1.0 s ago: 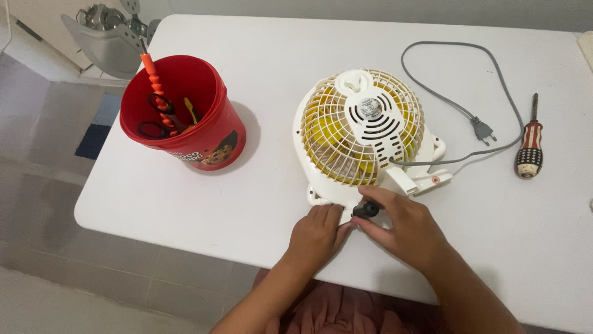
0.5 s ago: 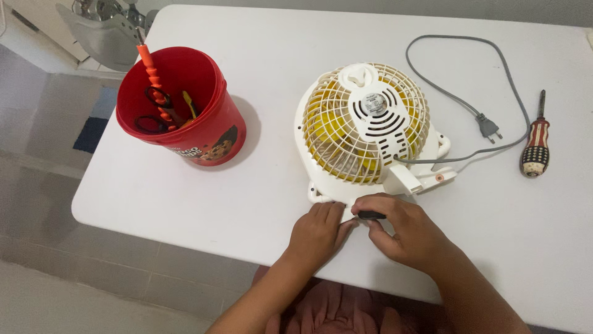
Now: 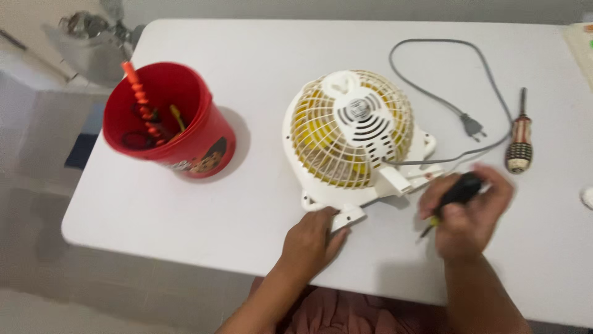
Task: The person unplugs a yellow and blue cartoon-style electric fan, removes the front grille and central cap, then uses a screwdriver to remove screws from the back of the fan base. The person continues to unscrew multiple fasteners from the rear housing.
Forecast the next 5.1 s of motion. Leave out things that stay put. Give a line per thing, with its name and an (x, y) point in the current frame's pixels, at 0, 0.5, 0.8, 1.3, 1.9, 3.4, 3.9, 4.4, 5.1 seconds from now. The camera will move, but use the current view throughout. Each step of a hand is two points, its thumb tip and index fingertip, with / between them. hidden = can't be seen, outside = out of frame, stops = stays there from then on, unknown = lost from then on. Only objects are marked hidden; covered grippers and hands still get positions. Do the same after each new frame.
white and yellow electric fan: (352, 134) (352, 136) (350, 137) (342, 135) (351, 129) (346, 131) (344, 132) (339, 135) (344, 137)
black-handled screwdriver: (452, 199) (465, 158) (451, 154) (430, 150) (472, 142) (412, 195) (408, 200) (409, 199) (409, 207)
left hand: (348, 232)/(335, 213) (360, 244)/(350, 217) (400, 267)/(393, 220) (421, 271)/(425, 232) (341, 180)/(314, 115) (341, 191)/(309, 125) stops
right hand: (450, 201)/(473, 171) (450, 159)/(452, 167) (436, 157)/(437, 158) (419, 151)/(425, 144) (457, 138)/(464, 134) (398, 203)/(404, 185) (389, 197)/(417, 189) (390, 201)/(422, 206) (407, 216)/(401, 200)

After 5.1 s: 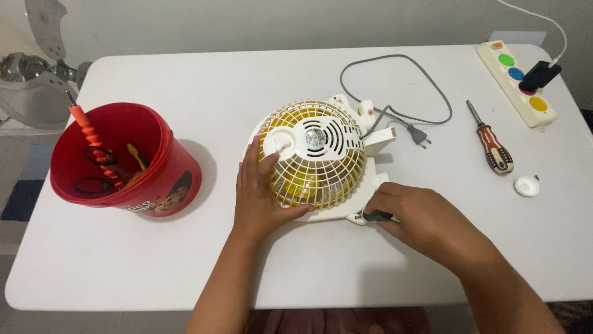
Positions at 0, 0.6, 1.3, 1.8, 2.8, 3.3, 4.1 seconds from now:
left hand: (313, 212)/(277, 152) (344, 216)/(321, 170) (374, 219)/(372, 199) (373, 226)/(370, 202) (375, 221)/(373, 199) (377, 223)/(369, 198) (369, 219)/(368, 199)
right hand: (375, 224)/(368, 210) (386, 212)/(372, 209) (381, 207)/(372, 206) (372, 227)/(379, 203) (382, 227)/(382, 201) (374, 223)/(378, 198) (370, 228)/(376, 197)

